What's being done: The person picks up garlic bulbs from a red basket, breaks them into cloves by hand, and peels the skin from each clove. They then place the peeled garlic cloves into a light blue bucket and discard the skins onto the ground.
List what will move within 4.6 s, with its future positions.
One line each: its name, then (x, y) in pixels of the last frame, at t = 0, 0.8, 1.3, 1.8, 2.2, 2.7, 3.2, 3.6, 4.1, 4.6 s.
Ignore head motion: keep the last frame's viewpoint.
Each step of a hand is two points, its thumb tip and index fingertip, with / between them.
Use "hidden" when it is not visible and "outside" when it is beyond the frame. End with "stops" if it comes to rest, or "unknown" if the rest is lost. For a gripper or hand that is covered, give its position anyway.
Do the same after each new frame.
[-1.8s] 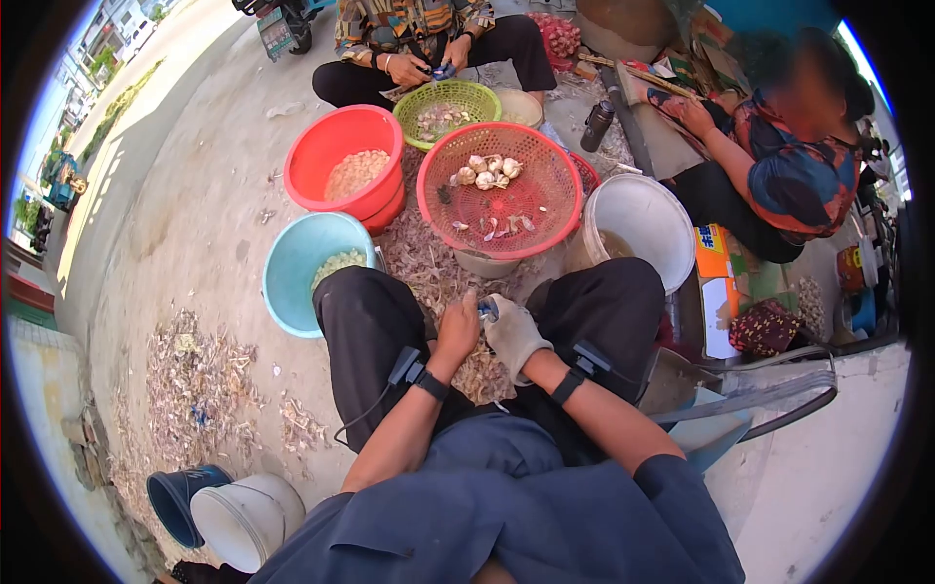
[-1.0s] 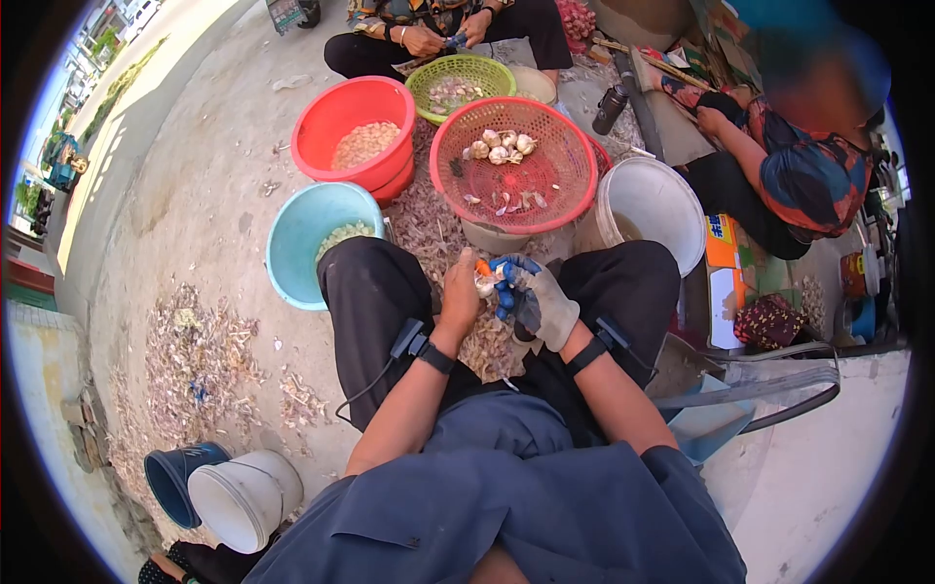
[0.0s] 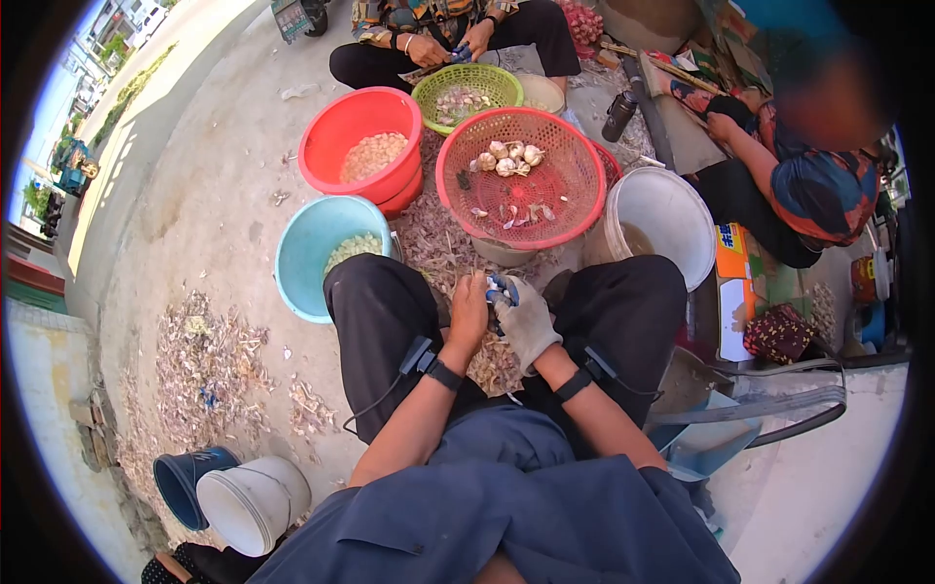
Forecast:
partly split garlic bulb: (489, 289) (495, 287) (485, 283) (486, 286) (471, 279) (461, 271) (474, 283) (465, 281) (461, 297) (471, 288)
handful of garlic cloves: hidden hidden hidden hidden (511, 240) (482, 275) (492, 308) (492, 291) (495, 288) (481, 279)
left hand: (477, 271)/(485, 286) (481, 279)/(482, 289) (465, 271)/(481, 280) (472, 271)/(485, 285) (447, 263)/(466, 272) (462, 258)/(480, 272) (466, 265)/(484, 278) (470, 273)/(487, 288) (439, 261)/(469, 283) (456, 263)/(481, 294)
right hand: (496, 298)/(498, 280) (504, 278)/(502, 273) (510, 274)/(498, 271) (497, 281)/(489, 278) (526, 232)/(500, 234) (469, 285)/(470, 266) (479, 290)/(476, 282) (478, 299)/(479, 280) (499, 272)/(485, 268) (468, 294)/(468, 269)

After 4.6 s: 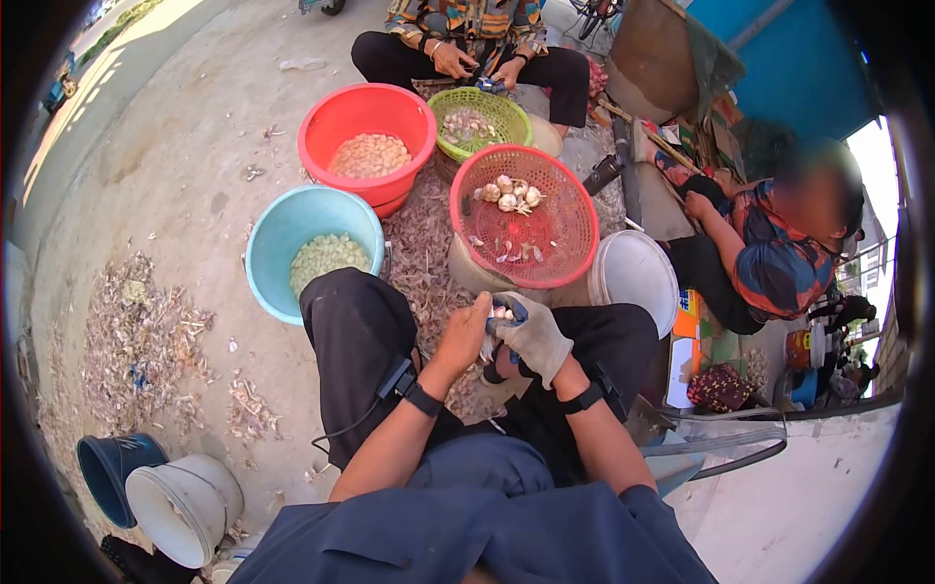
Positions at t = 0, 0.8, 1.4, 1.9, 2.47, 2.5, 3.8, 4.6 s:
partly split garlic bulb: (492, 320) (515, 338) (503, 296) (535, 309) (548, 325) (548, 326) (545, 327) (534, 330)
handful of garlic cloves: (504, 312) (517, 130) hidden hidden hidden hidden hidden hidden
left hand: (485, 293)/(498, 326) (521, 312)/(521, 318) (494, 279)/(503, 275) (527, 288)/(530, 268) (551, 311)/(536, 323) (552, 313)/(535, 324) (542, 307)/(538, 319) (528, 302)/(530, 313)
right hand: (491, 325)/(491, 301) (517, 120)/(510, 124) (564, 146)/(554, 145) (552, 309)/(535, 300) (561, 330)/(555, 311) (559, 332)/(555, 311) (565, 316)/(554, 311) (562, 335)/(550, 322)

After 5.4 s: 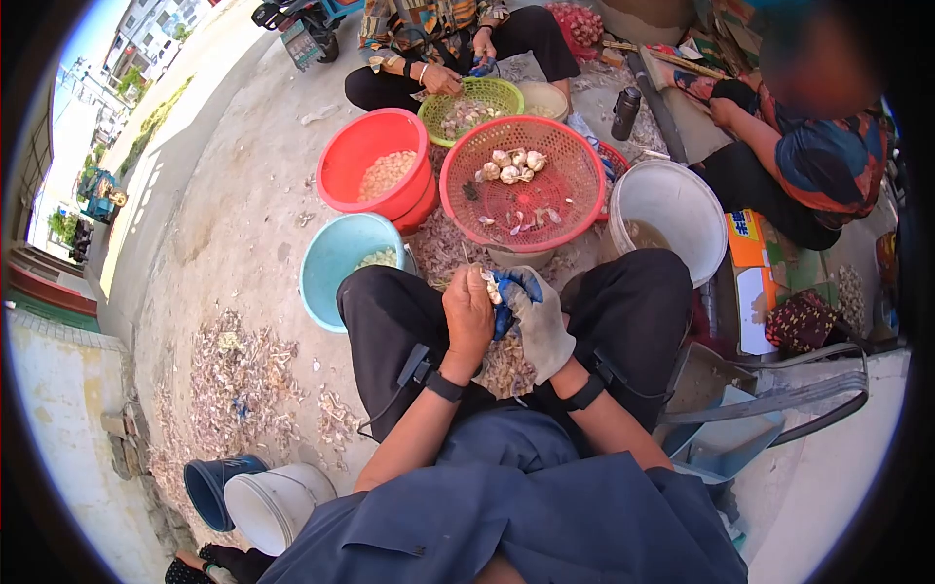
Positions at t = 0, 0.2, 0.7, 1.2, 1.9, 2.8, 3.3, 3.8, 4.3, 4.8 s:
partly split garlic bulb: (491, 286) (499, 286) (491, 278) (494, 278) (498, 277) (501, 287) (508, 282) (480, 275) (454, 206) hidden
handful of garlic cloves: hidden hidden (515, 292) (514, 295) (514, 294) (499, 124) hidden hidden hidden hidden
left hand: (477, 268)/(482, 282) (483, 265)/(495, 276) (475, 262)/(482, 277) (483, 262)/(488, 278) (488, 262)/(493, 279) (493, 269)/(505, 293) (501, 268)/(512, 287) (479, 270)/(494, 283) (502, 284)/(513, 288) (522, 289)/(525, 291)
right hand: (506, 285)/(499, 280) (525, 276)/(509, 276) (496, 289)/(496, 275) (524, 273)/(512, 270) (520, 277)/(507, 273) (500, 111)/(491, 114) (477, 101)/(477, 102) (482, 273)/(470, 249) (449, 215)/(453, 199) (526, 148)/(528, 144)

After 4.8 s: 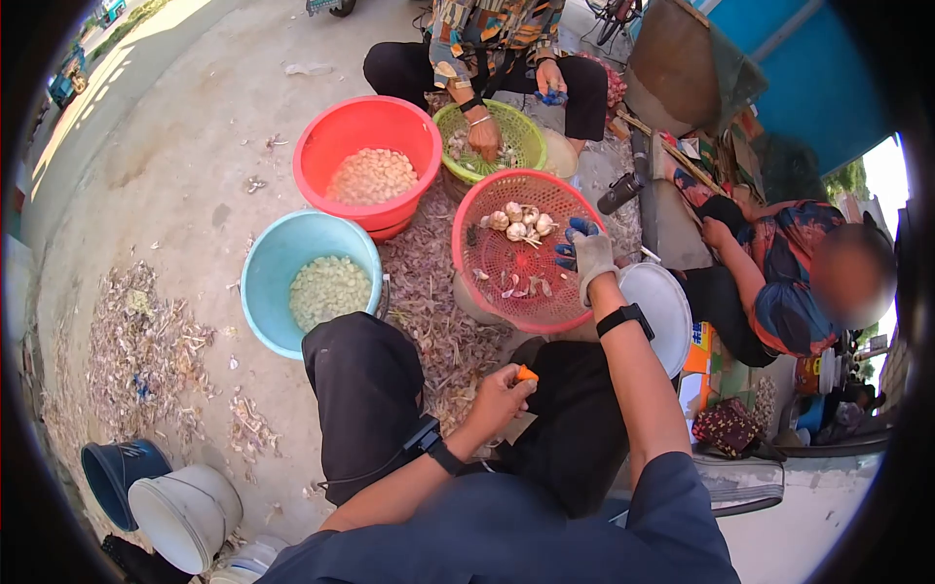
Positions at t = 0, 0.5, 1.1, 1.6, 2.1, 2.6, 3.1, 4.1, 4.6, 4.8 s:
white garlic bulb: (530, 215) (529, 214) (550, 203) (511, 350) (493, 376) (500, 385) (493, 387) (494, 387) (497, 397) (500, 397)
left hand: (534, 381)/(534, 383) (502, 336)/(515, 343) (488, 328)/(500, 325) (486, 346)/(507, 341) (475, 363)/(496, 371) (498, 371)/(510, 384) (490, 370)/(503, 381) (483, 362)/(498, 375) (497, 377)/(505, 387) (508, 384)/(510, 384)
right hand: (566, 228)/(565, 221) (534, 217)/(527, 200) (554, 204)/(553, 197) (537, 356)/(529, 331) (507, 400)/(507, 382) (513, 404)/(518, 378) (505, 400)/(505, 385) (531, 376)/(513, 367) (541, 377)/(520, 372) (548, 385)/(526, 374)

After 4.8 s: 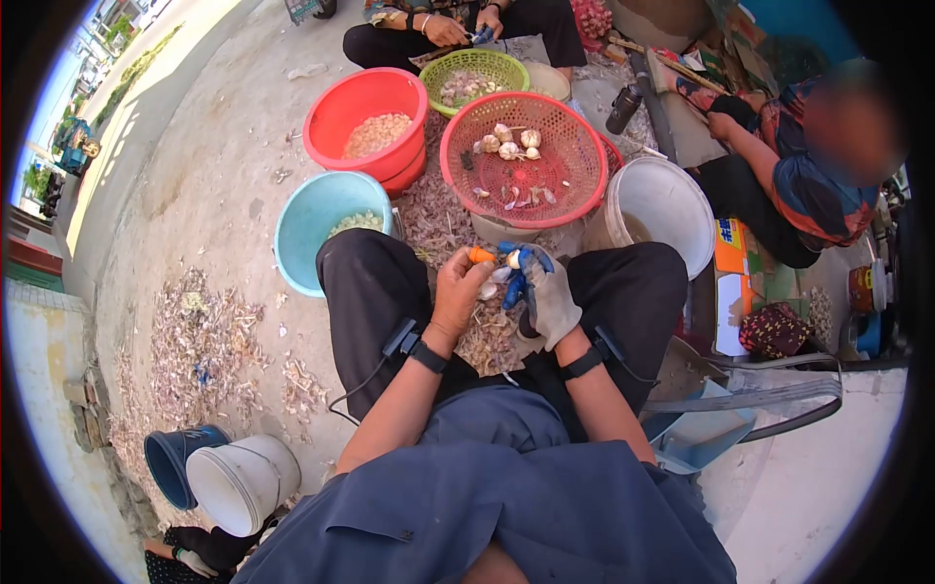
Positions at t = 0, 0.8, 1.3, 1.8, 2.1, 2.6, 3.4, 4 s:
right hand: (524, 253)/(505, 250) (508, 268)/(498, 258) (518, 262)/(499, 261) (502, 281)/(496, 264) (504, 283)/(501, 266) (504, 279)/(501, 270) (505, 279)/(498, 262) (513, 276)/(504, 257)

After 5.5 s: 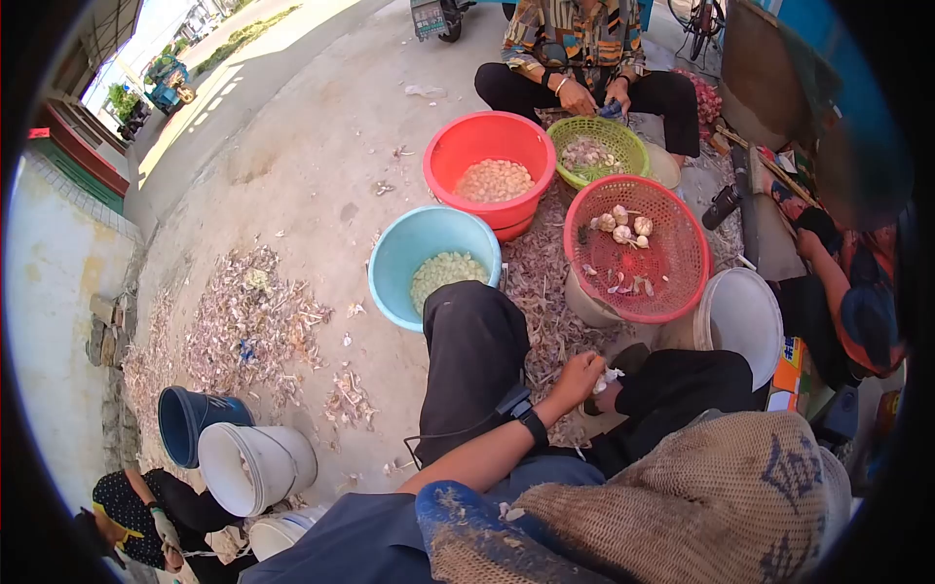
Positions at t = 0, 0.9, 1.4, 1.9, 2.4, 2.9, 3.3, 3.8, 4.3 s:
white garlic bulb: (605, 380) (590, 355) (594, 351) (590, 361) (590, 358) (577, 347) (583, 355) (580, 349) (577, 343)
left hand: (601, 362)/(599, 371) (582, 336)/(594, 343) (580, 336)/(594, 338) (581, 343)/(582, 353) (576, 336)/(586, 344) (560, 327)/(578, 333) (575, 341)/(583, 344) (567, 328)/(580, 335) (560, 326)/(575, 328)
right hand: (591, 476)/(529, 448) (698, 399)/(688, 364) (601, 365)/(604, 348) (594, 372)/(596, 359) (617, 356)/(605, 357) (609, 359)/(599, 355) (592, 365)/(592, 360) (621, 352)/(604, 357) (585, 360)/(589, 349)

